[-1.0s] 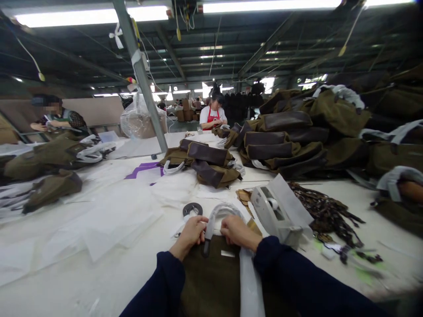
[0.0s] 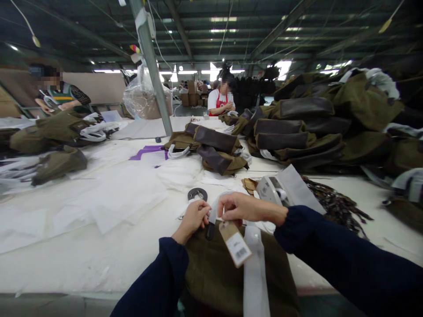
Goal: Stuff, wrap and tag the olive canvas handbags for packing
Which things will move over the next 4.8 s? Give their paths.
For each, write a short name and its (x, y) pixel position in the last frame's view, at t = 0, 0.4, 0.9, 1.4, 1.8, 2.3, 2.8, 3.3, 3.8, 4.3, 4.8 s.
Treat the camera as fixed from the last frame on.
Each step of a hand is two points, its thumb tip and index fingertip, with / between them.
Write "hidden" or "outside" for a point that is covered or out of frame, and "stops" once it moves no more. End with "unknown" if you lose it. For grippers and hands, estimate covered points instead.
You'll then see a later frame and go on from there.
brown barcode hang tag: (235, 243) (206, 237) (214, 238) (221, 238) (216, 239) (211, 238) (213, 239) (213, 240) (213, 241) (216, 240) (211, 247)
left hand: (211, 209)/(211, 212) (210, 212)/(209, 215) (219, 217)/(217, 222) (223, 231)/(227, 234) (222, 224)/(220, 227) (217, 218)/(214, 221) (218, 217)/(215, 221) (217, 217)/(215, 221) (219, 218)/(215, 223) (218, 219)/(214, 221) (207, 257)/(208, 249)
right hand: (224, 222)/(220, 222) (215, 221)/(217, 231) (218, 219)/(215, 218) (222, 211)/(223, 213) (223, 211)/(223, 212) (218, 220)/(220, 223) (219, 222)/(221, 223) (220, 222)/(222, 224) (220, 223)/(222, 225) (223, 220)/(221, 218) (262, 234)/(260, 229)

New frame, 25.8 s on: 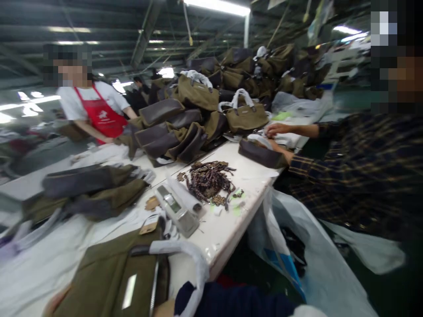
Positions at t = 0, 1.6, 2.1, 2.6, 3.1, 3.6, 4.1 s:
olive canvas handbag with wrapped handles: hidden (110, 281) (99, 288) (103, 301) (105, 287) stops

